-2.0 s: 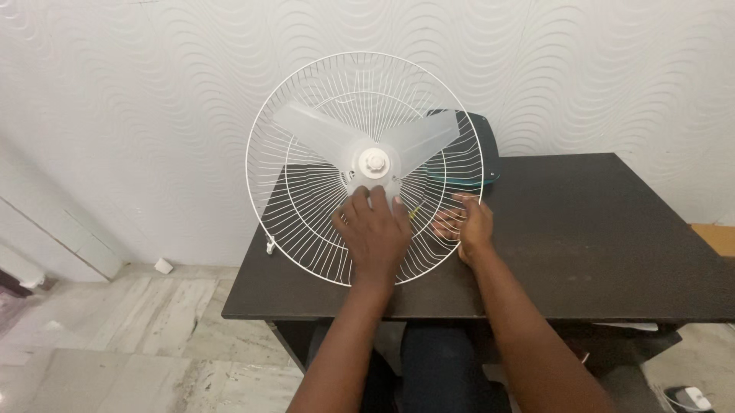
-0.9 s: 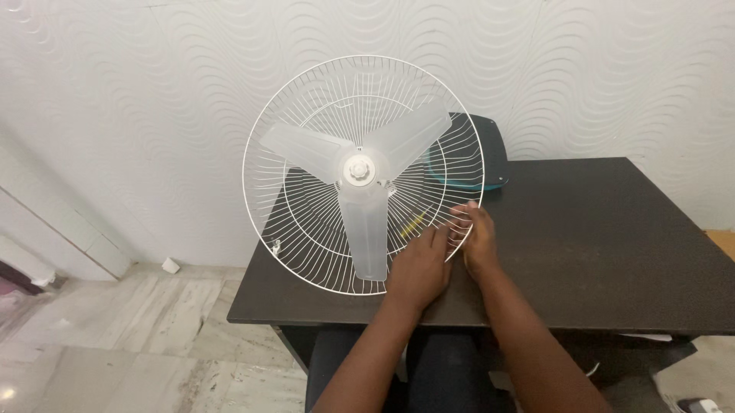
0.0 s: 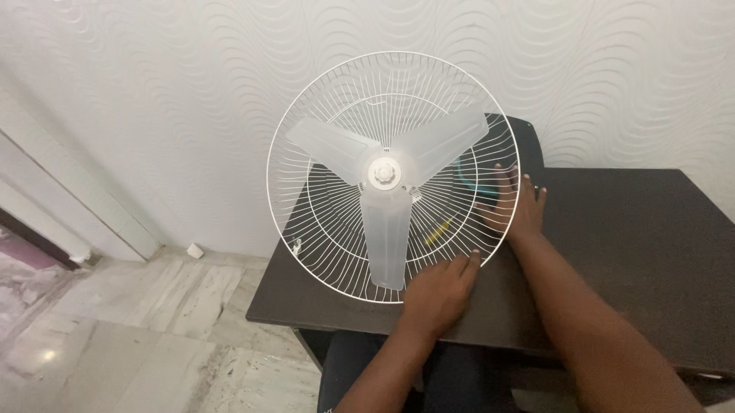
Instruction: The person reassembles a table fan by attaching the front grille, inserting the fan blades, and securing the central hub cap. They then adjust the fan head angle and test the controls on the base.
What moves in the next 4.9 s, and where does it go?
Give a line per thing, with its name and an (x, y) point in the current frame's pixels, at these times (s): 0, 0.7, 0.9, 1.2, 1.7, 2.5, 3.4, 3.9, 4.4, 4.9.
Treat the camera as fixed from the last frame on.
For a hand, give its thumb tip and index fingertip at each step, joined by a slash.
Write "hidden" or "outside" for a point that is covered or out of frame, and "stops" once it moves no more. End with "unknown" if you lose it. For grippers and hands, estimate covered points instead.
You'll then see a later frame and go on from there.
left hand: (464, 278)/(475, 251) (460, 282)/(473, 252) (460, 278)/(473, 252) (464, 276)/(475, 249) (464, 278)/(478, 251) (472, 269)/(476, 249) (475, 276)/(459, 268) (477, 267)/(454, 260) (471, 267)/(451, 231) (476, 264)/(459, 239)
right hand: (472, 206)/(500, 163) (479, 194)/(498, 159) (489, 183)/(513, 190) (503, 182)/(535, 164) (530, 199)/(569, 180) (563, 207)/(593, 204) (559, 210)/(593, 200) (557, 220)/(591, 204) (557, 225)/(583, 215) (550, 230)/(587, 220)

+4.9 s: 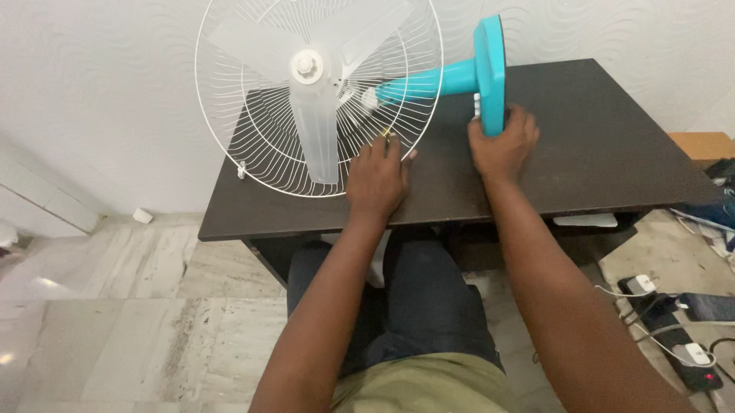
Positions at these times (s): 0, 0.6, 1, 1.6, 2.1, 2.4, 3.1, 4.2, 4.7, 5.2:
left hand: (411, 157)/(394, 137) (414, 149)/(395, 129) (413, 145)/(395, 127) (414, 141)/(403, 123) (393, 121)/(385, 113) (402, 123)/(394, 115) (410, 140)/(395, 140) (396, 148)/(391, 134) (371, 164)/(370, 160) (369, 133)/(370, 130)
right hand: (476, 122)/(505, 108) (461, 129)/(497, 110) (457, 133)/(496, 111) (463, 128)/(502, 103) (469, 131)/(509, 108) (470, 131)/(510, 106) (470, 135)/(512, 114) (470, 133)/(513, 110) (473, 133)/(517, 110) (483, 133)/(501, 132)

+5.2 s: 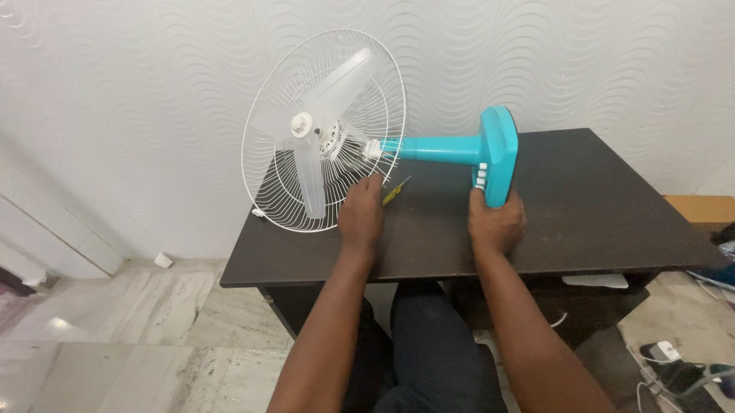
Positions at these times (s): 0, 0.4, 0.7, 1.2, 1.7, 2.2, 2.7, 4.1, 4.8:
teal and white table fan: (351, 140) (354, 138) (353, 142) (353, 139) (355, 140) (360, 140) (360, 140) (362, 137) (375, 92)
left hand: (375, 190)/(376, 188) (377, 184)/(379, 181) (378, 183)/(381, 174) (377, 179)/(379, 170) (385, 179)/(387, 171) (393, 185)/(395, 178) (404, 179)/(406, 168) (410, 177)/(414, 171) (422, 164)/(430, 153)
right hand: (478, 191)/(495, 191) (488, 193)/(502, 196) (485, 196)/(495, 201) (486, 196)/(500, 200) (485, 198)/(501, 203) (482, 205)/(518, 188) (471, 210)/(514, 189) (453, 205)/(496, 185) (460, 192)/(464, 186)

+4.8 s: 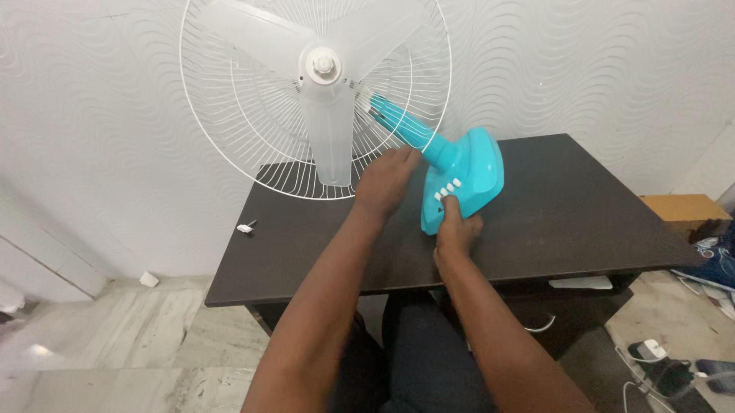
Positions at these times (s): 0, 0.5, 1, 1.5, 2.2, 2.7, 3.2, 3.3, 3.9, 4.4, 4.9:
teal and white table fan: (356, 98) (377, 78) (386, 82) (393, 103) (399, 98) (398, 98) (399, 100) (397, 102) (384, 107) (365, 104) (357, 102)
small yellow screwdriver: (386, 203) (386, 203) hidden hidden hidden hidden hidden hidden (341, 206) (310, 211) (310, 217)
left hand: (407, 171)/(415, 159) (402, 164)/(403, 160) (393, 163)/(396, 163) (386, 167)/(387, 167) (382, 175)/(387, 160) (369, 196)/(373, 185) (370, 211)/(365, 203) (364, 211)/(360, 199) (340, 213)/(335, 209) (309, 215)/(303, 224) (267, 230)/(264, 227)
right hand: (446, 197)/(450, 191) (413, 195)/(433, 190) (416, 214)/(450, 222) (412, 217)/(441, 163) (414, 211)/(428, 189) (414, 214)/(428, 191) (404, 216)/(423, 197) (399, 217)/(420, 199) (380, 225)/(404, 207) (368, 240)/(378, 209) (362, 239)/(367, 209)

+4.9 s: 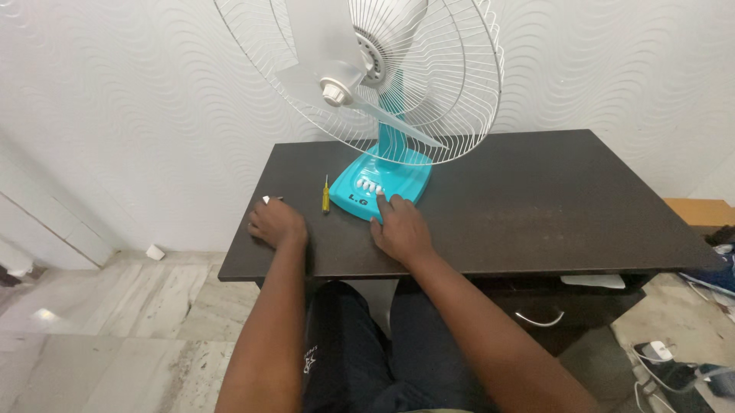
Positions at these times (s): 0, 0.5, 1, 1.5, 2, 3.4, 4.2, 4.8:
teal and white table fan: (377, 86) (377, 86) (374, 80) (387, 77) (391, 80) (382, 88) stops
white wing screw: (268, 200) (369, 177) (419, 188) (433, 184) (431, 185) (422, 114) (427, 114) (426, 107)
left hand: (282, 208)/(278, 205) (365, 194)/(367, 181) (408, 203)/(384, 174) (403, 221)/(401, 187) (390, 214)/(397, 187) (402, 213)/(381, 196) stops
right hand: (374, 221)/(381, 192) (382, 199)/(390, 184) (417, 188)/(418, 183) (430, 183)/(434, 179) (426, 182)/(432, 182) (422, 119)/(424, 104) (424, 122)/(430, 108) (420, 115)/(425, 100)

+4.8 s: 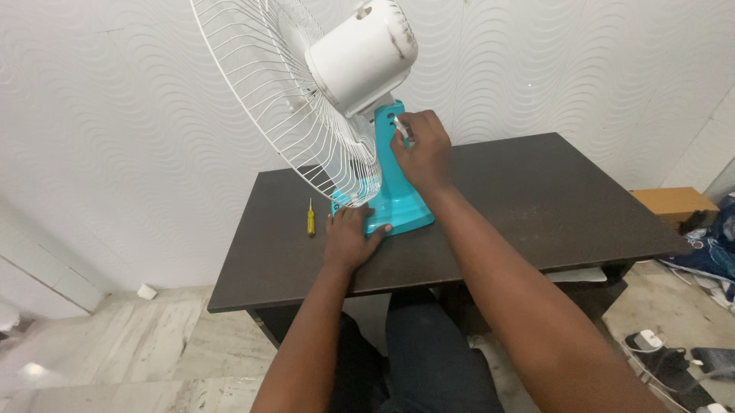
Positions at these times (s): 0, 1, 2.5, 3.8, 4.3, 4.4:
right hand: (397, 133)/(400, 119) (382, 121)/(398, 140) (384, 145)/(400, 151) (390, 150)/(393, 115) (391, 144)/(398, 116) (395, 145)/(413, 153)

